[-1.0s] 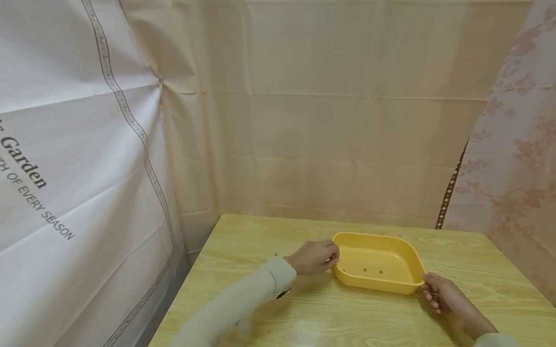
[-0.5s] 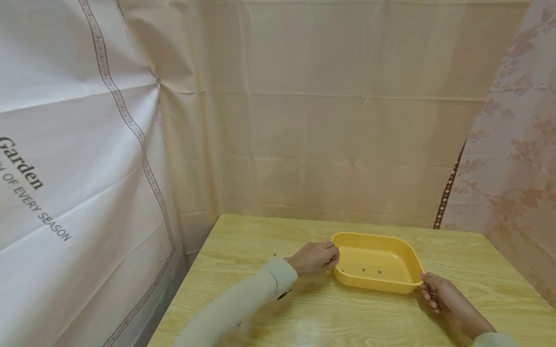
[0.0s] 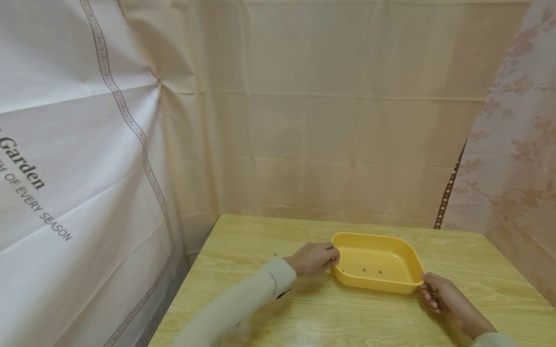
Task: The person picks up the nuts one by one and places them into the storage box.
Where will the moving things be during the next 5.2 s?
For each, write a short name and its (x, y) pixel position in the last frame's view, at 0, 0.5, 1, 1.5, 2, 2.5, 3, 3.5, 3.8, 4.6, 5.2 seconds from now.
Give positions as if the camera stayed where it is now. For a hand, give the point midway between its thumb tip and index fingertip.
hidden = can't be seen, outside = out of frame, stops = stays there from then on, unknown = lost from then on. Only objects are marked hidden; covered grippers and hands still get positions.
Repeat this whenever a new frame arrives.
small metal nut: (344, 271) (374, 273) stops
left hand: (337, 263) (336, 263) (325, 259) (306, 254) (288, 251) (274, 250) (273, 251) (277, 256) (277, 257) (273, 255) (271, 256)

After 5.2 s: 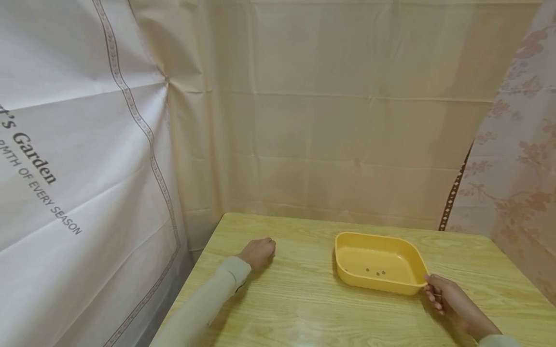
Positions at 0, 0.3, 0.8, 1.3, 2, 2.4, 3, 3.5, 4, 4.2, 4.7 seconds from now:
left hand: (274, 254) (272, 253) (271, 246) (277, 251) (286, 252) (292, 253) (301, 254) (307, 255) (313, 257) (315, 258) (322, 260)

